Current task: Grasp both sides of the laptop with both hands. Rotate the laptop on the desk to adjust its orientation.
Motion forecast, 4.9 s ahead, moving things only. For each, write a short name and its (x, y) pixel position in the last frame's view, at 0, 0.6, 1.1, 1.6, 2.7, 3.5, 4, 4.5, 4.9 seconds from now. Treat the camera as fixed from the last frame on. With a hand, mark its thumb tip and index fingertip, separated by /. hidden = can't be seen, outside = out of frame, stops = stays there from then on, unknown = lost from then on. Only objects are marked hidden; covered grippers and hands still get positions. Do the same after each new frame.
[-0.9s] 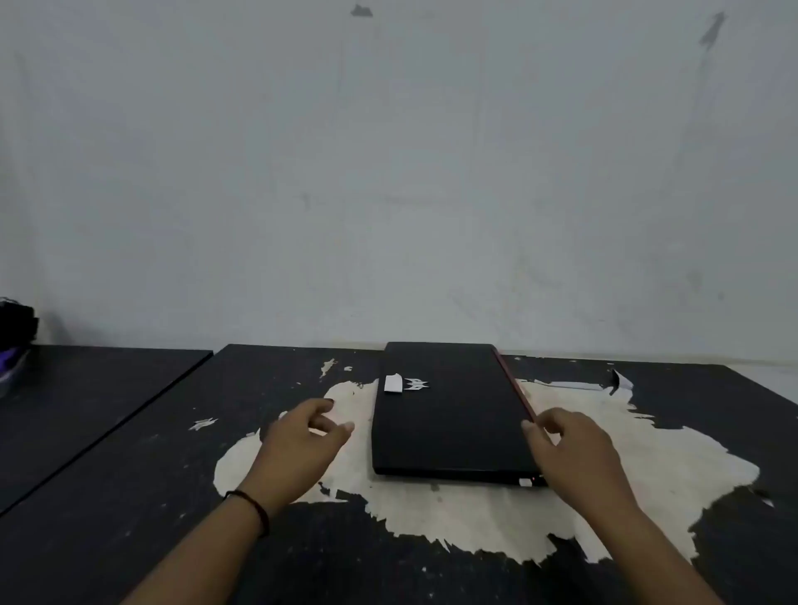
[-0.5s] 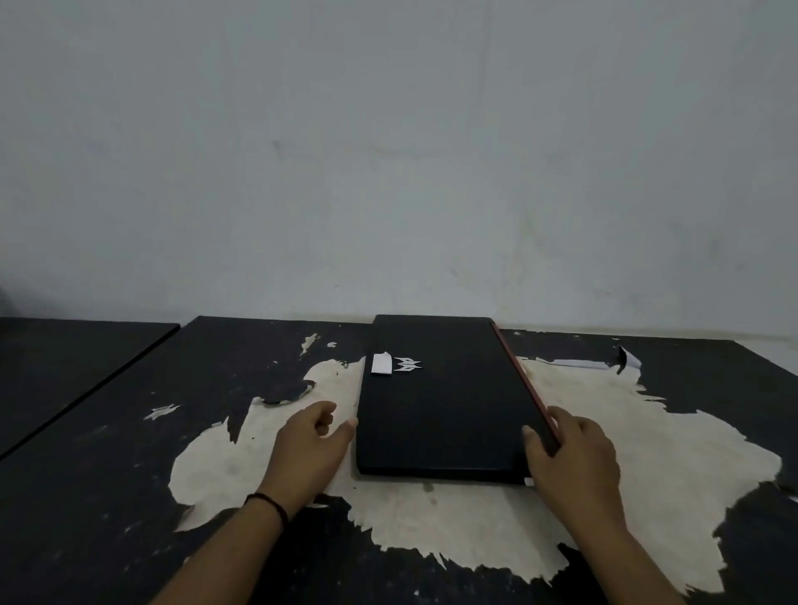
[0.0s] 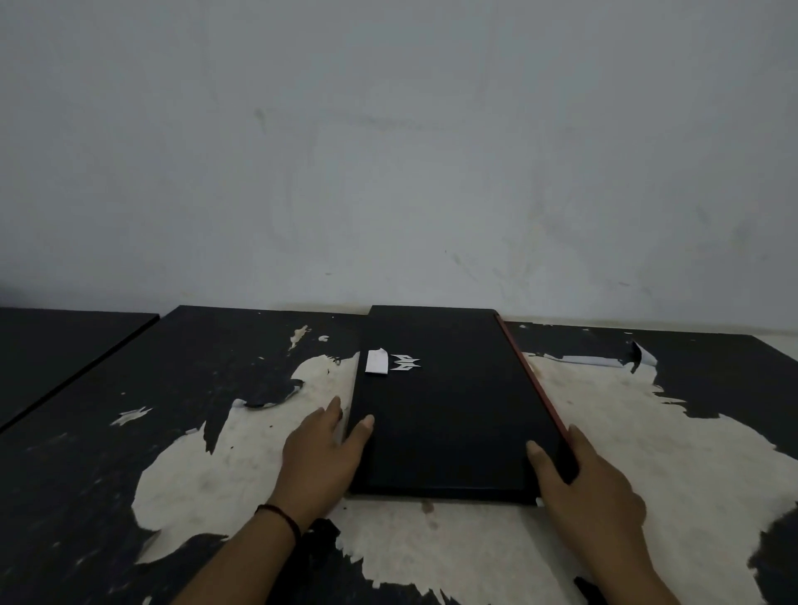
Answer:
black laptop with red trim: (449, 397) (453, 394) (452, 397) (450, 413) (473, 423) (451, 392) (450, 376) (452, 369) (449, 365)
left hand: (369, 411)/(339, 392) (371, 405)/(374, 397) (365, 410)/(376, 416) (374, 436)/(391, 435) (353, 378)/(370, 411) (345, 402)/(353, 389) (347, 399)/(359, 403) (365, 408)/(372, 418) (368, 404)/(372, 431)
right hand: (532, 439)/(572, 421) (529, 437)/(583, 406) (580, 447)/(599, 418) (603, 454)/(617, 427) (526, 467)/(523, 451) (572, 394)/(553, 400) (567, 380)/(558, 381) (558, 367)/(549, 373) (547, 362)/(553, 365)

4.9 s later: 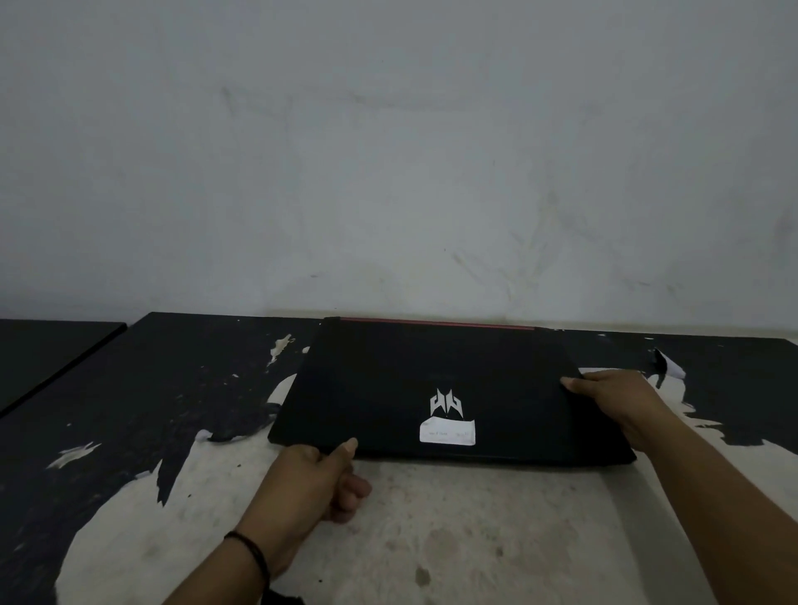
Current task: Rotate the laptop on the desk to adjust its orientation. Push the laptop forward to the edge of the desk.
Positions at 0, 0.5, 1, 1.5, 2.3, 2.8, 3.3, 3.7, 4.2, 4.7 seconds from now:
black laptop with red trim: (449, 389) (448, 391) (447, 390) (448, 390) (443, 410) (437, 512) outside outside outside outside
left hand: (353, 438)/(359, 471) (364, 436)/(361, 475) (322, 377)/(291, 408) (327, 370)/(309, 407) (316, 404)/(301, 386) (254, 508)/(240, 502) outside/(185, 561) outside/(184, 586) outside outside
right hand: (563, 382)/(571, 387) (561, 377)/(583, 368) (571, 402)/(597, 425) (577, 399)/(597, 444) (601, 417)/(604, 433) (640, 540)/(669, 534) outside outside outside outside

